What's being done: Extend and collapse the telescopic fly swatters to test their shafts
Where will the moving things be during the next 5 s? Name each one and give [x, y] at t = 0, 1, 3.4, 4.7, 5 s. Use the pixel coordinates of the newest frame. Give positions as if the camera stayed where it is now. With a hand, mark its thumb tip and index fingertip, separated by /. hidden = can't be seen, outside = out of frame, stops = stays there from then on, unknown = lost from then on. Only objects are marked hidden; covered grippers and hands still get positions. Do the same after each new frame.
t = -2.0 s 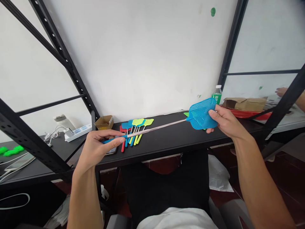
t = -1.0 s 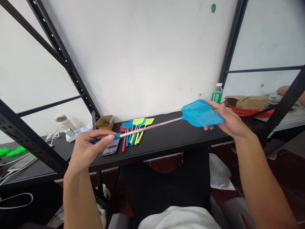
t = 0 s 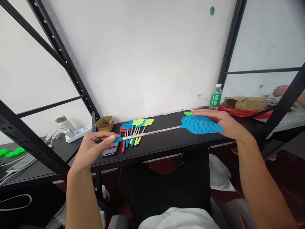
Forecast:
left hand: [115, 137]/[117, 139] [116, 144]/[115, 140] [104, 130]/[97, 150] [107, 135]/[102, 148] [108, 132]/[104, 146]
right hand: [201, 124]/[193, 114] [196, 128]/[191, 133] [201, 126]/[195, 123] [197, 123]/[191, 120] [198, 123]/[190, 120]

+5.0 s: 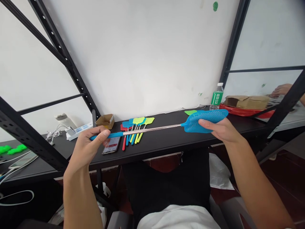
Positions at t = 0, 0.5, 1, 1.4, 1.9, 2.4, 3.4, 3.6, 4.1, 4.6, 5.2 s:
blue telescopic fly swatter: [164, 127] [169, 131] [167, 134] [166, 134] [166, 133] [160, 130] [172, 135] [171, 134] [170, 133] [165, 129] [173, 134]
left hand: [108, 130]/[105, 144] [103, 124]/[99, 144] [100, 127]/[92, 148] [100, 126]/[93, 146] [100, 127]/[96, 145] [100, 126]/[97, 144] [106, 127]/[99, 149] [105, 127]/[99, 148] [107, 127]/[102, 146] [110, 129]/[106, 145] [110, 128]/[105, 149]
right hand: [199, 122]/[190, 118] [212, 141]/[202, 136] [208, 140]/[197, 136] [202, 138]/[193, 134] [201, 134]/[194, 129] [194, 122]/[185, 117] [222, 145]/[208, 141] [222, 141]/[210, 135] [206, 134]/[200, 125] [198, 124]/[189, 116] [218, 143]/[205, 138]

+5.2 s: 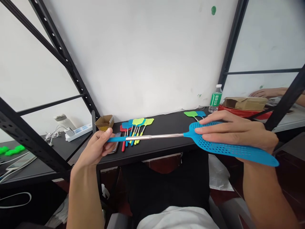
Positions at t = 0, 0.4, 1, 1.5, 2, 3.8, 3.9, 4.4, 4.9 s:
blue telescopic fly swatter: [173, 135] [171, 137] [168, 135] [166, 136] [167, 134] [168, 134] [166, 133] [168, 138] [167, 142]
left hand: [110, 129]/[105, 149] [110, 133]/[102, 151] [114, 134]/[112, 146] [101, 123]/[100, 145] [104, 126]/[99, 146] [108, 126]/[105, 144] [106, 125]/[107, 139] [105, 126]/[111, 133] [115, 141]/[112, 152]
right hand: [216, 144]/[203, 139] [215, 141]/[203, 139] [201, 136]/[193, 131] [209, 147]/[194, 143] [203, 139]/[195, 135] [232, 125]/[215, 118] [230, 121]/[223, 112] [208, 119]/[200, 117] [194, 136]/[186, 132]

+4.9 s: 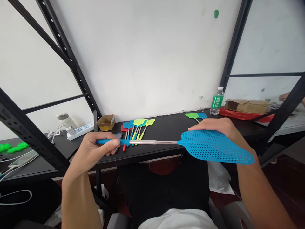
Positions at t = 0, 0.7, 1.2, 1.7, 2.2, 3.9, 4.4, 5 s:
blue telescopic fly swatter: [169, 142] [170, 141] [170, 130] [167, 130] [168, 130] [169, 132] stops
left hand: [119, 140]/[115, 151] [136, 150]/[136, 149] [143, 141]/[143, 140] [152, 135]/[152, 136] [152, 138]/[151, 135] [149, 135]/[145, 148] [151, 138]/[146, 146] [151, 138]/[147, 146]
right hand: [197, 137]/[189, 133] [195, 136]/[188, 137] [192, 128]/[191, 132] [181, 128]/[183, 130] [187, 125]/[189, 125] [191, 127]/[192, 127] unknown

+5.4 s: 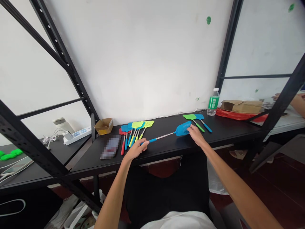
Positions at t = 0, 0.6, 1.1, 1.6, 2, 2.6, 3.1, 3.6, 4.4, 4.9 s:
blue telescopic fly swatter: [167, 135] [166, 134] [165, 131] stops
left hand: [149, 141]/[145, 148] [145, 137]/[141, 147] [140, 135]/[137, 146] [141, 136]/[137, 147] [142, 136]/[138, 147] [142, 137]/[138, 147] [143, 137]/[139, 147] [139, 134]/[137, 145] [141, 135]/[138, 146] [141, 136]/[138, 147]
right hand: [187, 129]/[189, 131] [188, 125]/[185, 126] [192, 125]/[186, 118] [189, 124]/[185, 124] [188, 124]/[189, 129] [187, 126]/[193, 132] [185, 127]/[192, 132] [190, 123]/[186, 113] [182, 130]/[176, 120] [184, 129]/[179, 119]

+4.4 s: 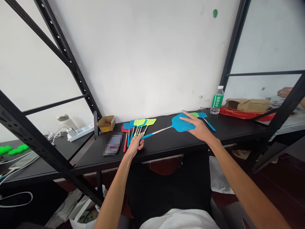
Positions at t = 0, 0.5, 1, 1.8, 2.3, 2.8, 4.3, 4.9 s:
blue telescopic fly swatter: [165, 128] [166, 129] [166, 129] [164, 128] [165, 133] [165, 136] [166, 138] [160, 130]
left hand: [144, 133]/[140, 144] [144, 133]/[141, 144] [145, 134]/[145, 144] [145, 135]/[148, 142] [147, 137]/[149, 143] [150, 139]/[149, 144] [151, 143]/[152, 141] [146, 135]/[148, 144]
right hand: [185, 127]/[180, 117] [187, 127]/[183, 117] [187, 125]/[182, 115] [188, 127]/[179, 120] [183, 130]/[178, 129] [180, 131]/[185, 136] [179, 126]/[175, 126] [183, 120]/[180, 116]

